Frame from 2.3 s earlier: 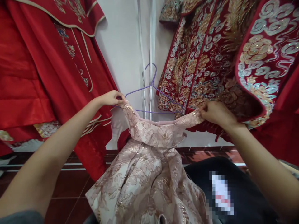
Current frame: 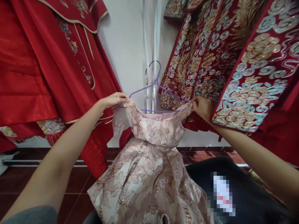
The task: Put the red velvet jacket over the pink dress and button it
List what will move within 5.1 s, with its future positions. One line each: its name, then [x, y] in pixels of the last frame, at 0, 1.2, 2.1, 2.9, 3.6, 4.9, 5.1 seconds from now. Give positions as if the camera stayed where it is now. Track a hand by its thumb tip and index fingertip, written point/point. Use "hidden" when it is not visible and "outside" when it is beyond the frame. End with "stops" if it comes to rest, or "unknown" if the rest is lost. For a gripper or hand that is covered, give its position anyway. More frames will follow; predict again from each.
red velvet jacket: [125, 137] [125, 137] [125, 137] [125, 137] [125, 137] [139, 109] [141, 107]
purple wire hanger: [156, 92] [156, 91] [156, 92] [156, 91] [157, 90] [156, 98] [158, 94]
left hand: [133, 101]/[129, 103] [117, 110]/[116, 111] [119, 109]/[116, 110] [123, 101]/[120, 103] [125, 109]/[124, 111] [134, 95]/[136, 94] [135, 95]/[138, 94]
right hand: [194, 101]/[192, 101] [180, 94]/[178, 96] [179, 94]/[178, 96] [178, 94]/[176, 97] [182, 97]/[181, 96] [179, 100]/[183, 108] [180, 100]/[183, 106]

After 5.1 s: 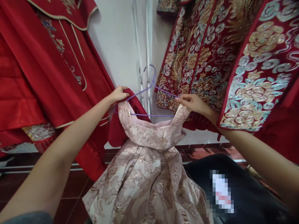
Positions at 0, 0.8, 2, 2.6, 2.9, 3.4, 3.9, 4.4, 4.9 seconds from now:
pink brocade dress: [149, 169] [148, 175] [144, 196] stops
red velvet jacket: [133, 110] [133, 117] [149, 120] [149, 120] [149, 120] [151, 122] [148, 126] stops
purple wire hanger: [152, 95] [149, 103] [148, 95] stops
left hand: [130, 96]/[132, 94] [126, 108]/[129, 107] [121, 110]/[123, 108] [111, 111]/[112, 110] [129, 127]/[127, 125] [143, 132]/[143, 128] [144, 133]/[142, 128] [143, 136]/[145, 133] [146, 134]/[147, 133]
right hand: [176, 100]/[179, 106] [172, 107]/[171, 113] [182, 109]/[181, 111] [182, 108]/[190, 103] [168, 120]/[171, 121] [152, 133]/[158, 127] [150, 133]/[149, 130] [148, 133]/[146, 131] [148, 133]/[148, 131]

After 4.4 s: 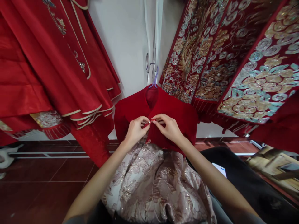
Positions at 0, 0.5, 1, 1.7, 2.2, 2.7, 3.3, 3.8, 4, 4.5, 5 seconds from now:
red velvet jacket: [156, 113] [155, 114] [156, 114] [156, 118] [157, 116] [157, 118] stops
left hand: [149, 125]/[150, 123] [151, 124]/[152, 123] [155, 124]/[158, 122] [147, 136]/[148, 126] [153, 134]/[156, 126] [161, 140]/[163, 136] [139, 131]/[134, 129] [139, 130]/[137, 128] [140, 130]/[138, 128] [140, 131]/[138, 128] [137, 135]/[136, 132]
right hand: [154, 122]/[151, 120] [154, 123]/[154, 120] [158, 122]/[158, 116] [153, 141]/[154, 131] [169, 128]/[169, 126] [150, 139]/[148, 134] [149, 140]/[145, 132] [142, 130]/[139, 128] [143, 129]/[139, 127] [142, 129]/[140, 127] [148, 136]/[146, 134]

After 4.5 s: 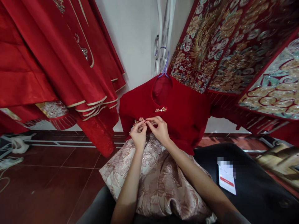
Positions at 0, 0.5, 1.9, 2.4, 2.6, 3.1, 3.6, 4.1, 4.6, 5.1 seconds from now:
left hand: [146, 124]/[144, 121] [143, 129]/[142, 125] [145, 137]/[144, 134] [146, 136]/[144, 132] [146, 135]/[144, 132] [146, 135]/[144, 132] [143, 136]/[143, 132] [145, 136]/[145, 134] [147, 136]/[146, 136] [146, 123]/[145, 122]
right hand: [148, 122]/[146, 120] [155, 129]/[153, 127] [151, 139]/[150, 137] [149, 134]/[145, 128] [149, 133]/[145, 129] [148, 133]/[144, 130] [149, 134]/[146, 132] [153, 135]/[151, 131] [150, 137]/[148, 134] [159, 147]/[156, 146]

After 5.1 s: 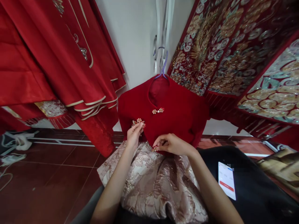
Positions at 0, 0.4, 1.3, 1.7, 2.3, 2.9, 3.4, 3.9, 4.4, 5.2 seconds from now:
pink brocade dress: [154, 180] [154, 180] [154, 180] [154, 180] [154, 180] [154, 180] [154, 180] [154, 180] [157, 167] [157, 170]
red velvet jacket: [163, 113] [163, 113] [172, 114] [171, 115] [168, 110] [167, 93] [166, 96] [163, 96] [158, 120] [158, 120]
left hand: [144, 123]/[143, 122] [145, 122]/[143, 122] [161, 111]/[158, 110] [161, 112]/[161, 114] [141, 107]/[139, 106] [128, 94]/[126, 90] [129, 94]/[126, 92] [129, 94]/[129, 95] [130, 97]/[130, 96] [119, 113]/[119, 115]
right hand: [156, 148]/[153, 148] [154, 148]/[151, 147] [182, 145]/[175, 139] [176, 135]/[171, 132] [144, 117]/[158, 104] [190, 99]/[196, 88] [191, 108]/[193, 96] [192, 101]/[199, 94] [194, 98]/[194, 96] [206, 122]/[207, 124]

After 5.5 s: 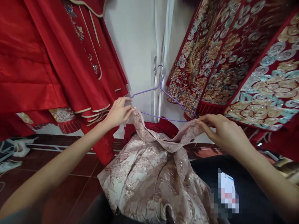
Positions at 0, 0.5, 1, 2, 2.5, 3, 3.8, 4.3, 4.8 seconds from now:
pink brocade dress: [156, 171] [157, 168] [156, 168] [157, 167] [158, 165] [158, 165] [158, 165] [158, 164] [156, 159]
left hand: [134, 110]/[132, 112] [140, 103]/[136, 108] [138, 103]/[133, 107] [142, 106]/[137, 110] [121, 114]/[120, 115] [123, 110]/[121, 111] unknown
right hand: [198, 123]/[198, 123] [209, 112]/[206, 113] [210, 113]/[206, 115] [184, 99]/[181, 97] [186, 95]/[184, 96] [185, 95]/[184, 96] [182, 97]/[183, 100] stops

